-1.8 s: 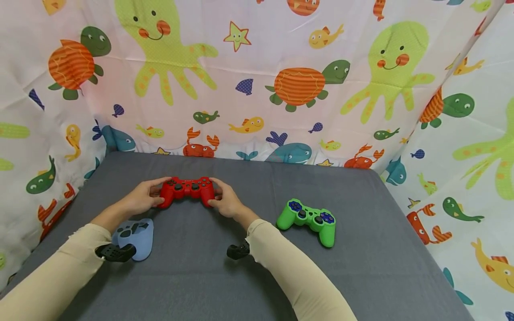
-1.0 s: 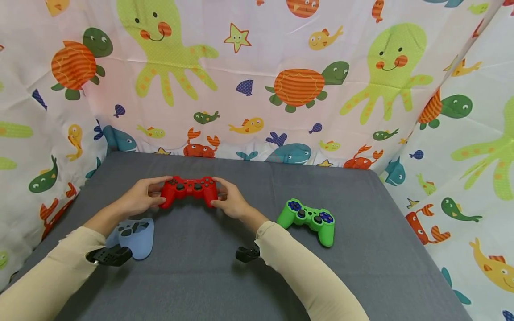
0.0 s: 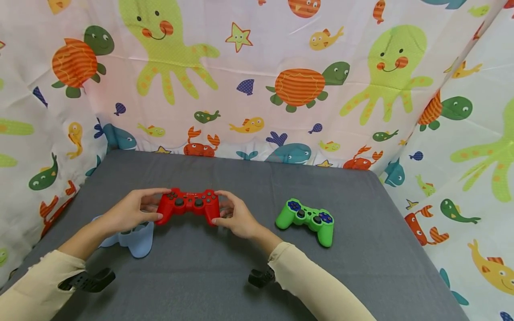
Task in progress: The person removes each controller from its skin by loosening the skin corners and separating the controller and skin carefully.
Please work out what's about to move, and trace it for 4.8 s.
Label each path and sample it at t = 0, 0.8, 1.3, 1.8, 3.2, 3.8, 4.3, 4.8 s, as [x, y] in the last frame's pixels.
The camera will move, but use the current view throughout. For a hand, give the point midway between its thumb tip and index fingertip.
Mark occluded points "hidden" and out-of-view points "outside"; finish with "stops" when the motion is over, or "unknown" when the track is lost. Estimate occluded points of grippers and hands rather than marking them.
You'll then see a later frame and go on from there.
red game controller: [189, 203] [188, 217] [186, 223] [186, 227] [184, 230] [191, 228] stops
left hand: [172, 203] [170, 217] [169, 223] [169, 227] [169, 226] [165, 213] [177, 197] [198, 190]
right hand: [216, 205] [215, 219] [214, 224] [214, 228] [213, 227] [230, 216] [241, 206] [253, 197]

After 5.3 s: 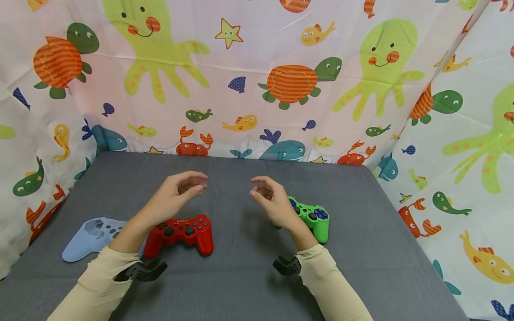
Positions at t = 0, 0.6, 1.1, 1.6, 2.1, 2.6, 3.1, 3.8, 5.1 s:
left hand: [209, 183] [218, 182] [214, 180] [211, 182] [208, 181] [208, 180] [218, 182] [250, 197] [283, 200]
right hand: [252, 187] [253, 189] [254, 190] [256, 190] [260, 190] [262, 185] [270, 182] [280, 184] [306, 209]

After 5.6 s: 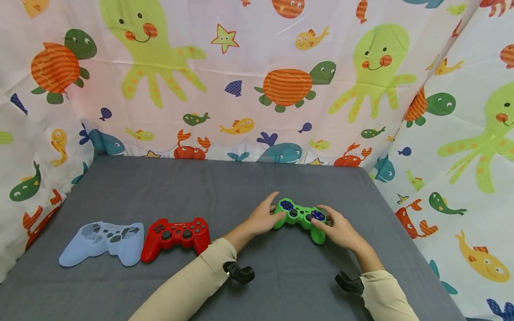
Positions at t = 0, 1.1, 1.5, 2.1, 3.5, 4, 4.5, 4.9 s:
left hand: [284, 200] [284, 205] [291, 209] [295, 213] [283, 219] [277, 217] [288, 213] [290, 213]
right hand: [315, 211] [316, 202] [314, 209] [313, 221] [311, 222] [312, 220] [309, 215] [308, 212]

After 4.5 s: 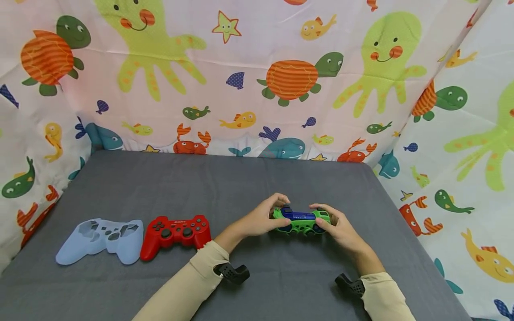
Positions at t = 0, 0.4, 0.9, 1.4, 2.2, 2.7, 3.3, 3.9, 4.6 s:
green silicone controller skin: [300, 224] [300, 223] [301, 226] [302, 228] [297, 222] [294, 214] [292, 210] [293, 203] [290, 205]
dark blue game controller: [301, 217] [301, 215] [302, 219] [303, 220] [297, 215] [294, 207] [292, 202] stops
left hand: [291, 211] [293, 211] [294, 215] [295, 216] [288, 211] [284, 203] [280, 196] [278, 194] [276, 199]
right hand: [313, 213] [312, 210] [311, 218] [318, 219] [321, 212] [320, 209] [319, 202] [314, 198] [309, 202]

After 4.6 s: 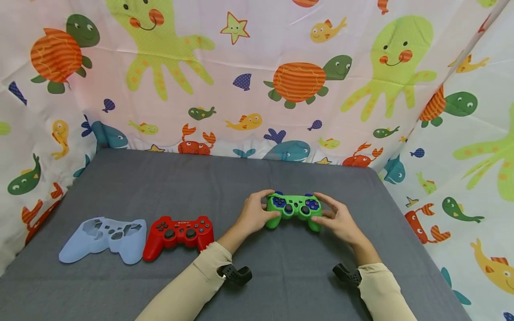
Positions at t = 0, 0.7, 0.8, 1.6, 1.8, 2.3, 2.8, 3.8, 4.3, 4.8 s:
green silicone controller skin: [295, 208] [293, 214] [293, 214] [294, 214] [295, 215] [295, 215] [295, 214] [295, 214] [296, 219] [295, 219]
left hand: [280, 201] [279, 210] [279, 211] [278, 213] [278, 213] [277, 214] [276, 214] [284, 204] [289, 211] [289, 211]
right hand: [313, 206] [311, 213] [312, 214] [312, 215] [313, 216] [314, 218] [315, 219] [315, 217] [313, 221] [314, 222]

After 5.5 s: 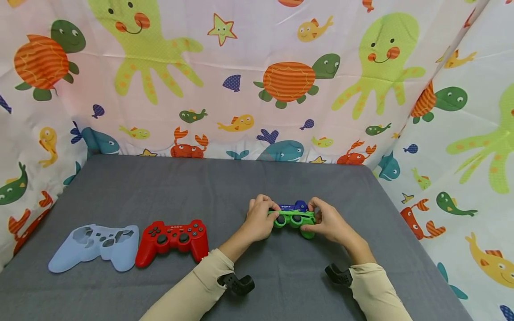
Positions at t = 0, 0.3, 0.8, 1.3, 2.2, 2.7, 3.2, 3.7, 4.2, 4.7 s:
right hand: [306, 219] [305, 218] [304, 218] [304, 217] [304, 219] [305, 217] [305, 217] [305, 217] [297, 209] [296, 212]

